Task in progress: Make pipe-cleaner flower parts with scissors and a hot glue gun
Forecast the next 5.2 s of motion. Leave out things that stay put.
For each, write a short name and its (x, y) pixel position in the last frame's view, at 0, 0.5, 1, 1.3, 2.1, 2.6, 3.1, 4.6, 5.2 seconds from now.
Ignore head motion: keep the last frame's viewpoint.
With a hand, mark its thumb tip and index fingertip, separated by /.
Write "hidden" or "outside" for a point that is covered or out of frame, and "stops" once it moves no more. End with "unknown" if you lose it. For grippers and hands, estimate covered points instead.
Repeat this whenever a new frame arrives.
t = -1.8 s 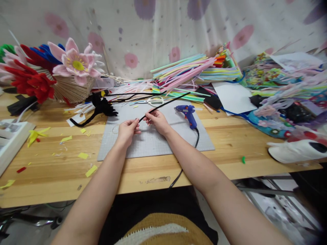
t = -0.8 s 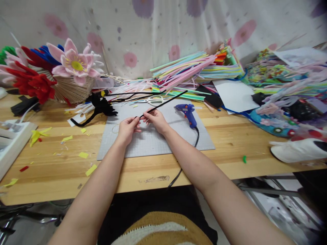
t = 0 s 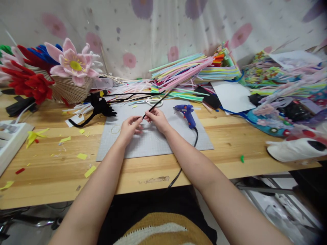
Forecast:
black pipe cleaner: (156, 105) (156, 108) (146, 102) (156, 106) (139, 111) (155, 109) (138, 113) (151, 108) (151, 110)
left hand: (143, 119)/(142, 119) (141, 117)/(139, 121) (149, 129)/(145, 131) (142, 116)/(142, 121) (149, 135)/(142, 138) (139, 117)/(139, 121) (148, 135)/(143, 139) (148, 127)/(143, 130) (146, 126)/(142, 129)
right hand: (143, 112)/(147, 114) (142, 112)/(145, 114) (142, 116)/(147, 118) (144, 111)/(149, 114) (139, 123)/(144, 123) (143, 112)/(147, 113) (138, 124)/(144, 124) (144, 113)/(149, 116) (144, 118)/(144, 118)

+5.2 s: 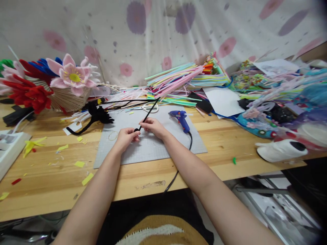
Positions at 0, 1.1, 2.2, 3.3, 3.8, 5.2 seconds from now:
black pipe cleaner: (147, 116) (148, 118) (130, 107) (136, 112) (132, 125) (132, 126)
white-handled scissors: (147, 108) (147, 108) hidden (144, 126) (144, 124) (143, 112)
left hand: (142, 132)/(139, 135) (142, 131)/(140, 133) (130, 124)/(129, 125) (135, 128)/(134, 129) stops

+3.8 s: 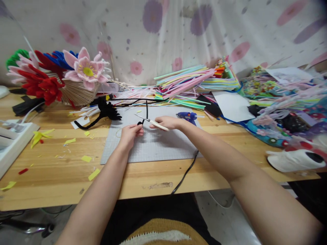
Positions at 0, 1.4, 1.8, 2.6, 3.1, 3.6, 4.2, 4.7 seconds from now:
white-handled scissors: (153, 122) (152, 111) stops
blue hot glue gun: (189, 117) (189, 117) (189, 117) (194, 115) (193, 118) (171, 113) (164, 121) (163, 121)
left hand: (144, 125)/(142, 127) (142, 124)/(143, 126) (143, 126)/(144, 127) (143, 124)/(143, 129) (139, 118)/(139, 122) (139, 121)/(139, 125) (141, 123)/(141, 126) (142, 123)/(142, 127)
right hand: (148, 127)/(158, 128) (146, 127)/(149, 127) (148, 126)/(150, 126) (189, 131)/(200, 136) (192, 122)/(199, 124) (167, 121)/(167, 119) (159, 125)/(163, 132) (158, 125)/(163, 132)

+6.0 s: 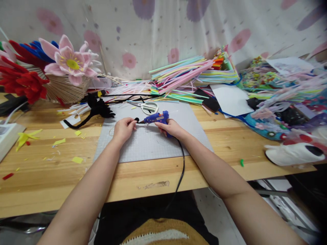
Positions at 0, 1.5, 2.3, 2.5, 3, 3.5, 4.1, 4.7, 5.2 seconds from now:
black pipe cleaner: (137, 120) (137, 120) (137, 120) (138, 121) (140, 122) (143, 124) (144, 125) (145, 125) (148, 121)
blue hot glue gun: (159, 118) (187, 107) (184, 111) stops
left hand: (136, 121)/(136, 124) (137, 121)/(136, 124) (140, 120)/(138, 124) (140, 120)/(139, 124) (142, 123)/(141, 126) (145, 126)/(144, 130) (145, 127)/(144, 131) (148, 126)/(145, 129) (138, 114)/(142, 121)
right hand: (154, 123)/(160, 129) (181, 109)/(181, 113) (152, 123)/(154, 124) (145, 121)/(147, 122) (146, 120)/(147, 121) (146, 120)/(147, 121) (145, 121)/(147, 121) (144, 123)/(147, 121) (149, 118)/(151, 117)

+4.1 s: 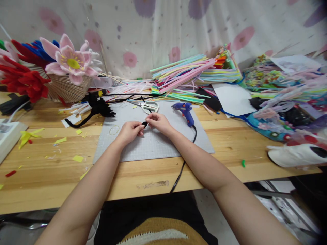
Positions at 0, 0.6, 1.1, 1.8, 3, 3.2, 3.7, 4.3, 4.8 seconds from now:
black pipe cleaner: (145, 124) (145, 124) (149, 120) stops
left hand: (145, 126)/(144, 130) (148, 125)/(145, 128) (138, 114)/(143, 121) (141, 119)/(141, 121) (134, 119)/(139, 119) (133, 117)/(140, 118) (133, 118)/(132, 123) (132, 119)/(128, 122) (131, 117)/(130, 114)
right hand: (145, 120)/(147, 120) (144, 122)/(147, 120) (149, 118)/(152, 116) (149, 118)/(152, 116) stops

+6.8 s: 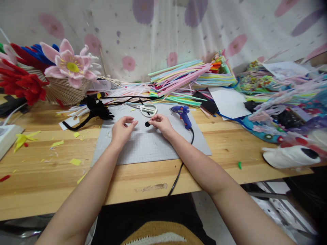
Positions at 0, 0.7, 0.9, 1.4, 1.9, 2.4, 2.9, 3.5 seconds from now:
black pipe cleaner: (147, 124) (143, 125) (144, 125) (143, 124) (141, 126) (142, 130) (146, 122) (144, 125)
left hand: (137, 121)/(134, 119) (148, 128)/(144, 132) (148, 127)/(145, 129) (142, 121)/(142, 125) (141, 124)/(141, 122) (143, 124)/(141, 120) (139, 120)/(136, 126) (147, 128)/(140, 125)
right hand: (148, 121)/(151, 120) (144, 125)/(148, 123) (145, 123)/(148, 122) (145, 124)/(146, 127) (144, 129)/(141, 128) (144, 129)/(140, 129) (147, 121)/(151, 121) (145, 122)/(149, 124)

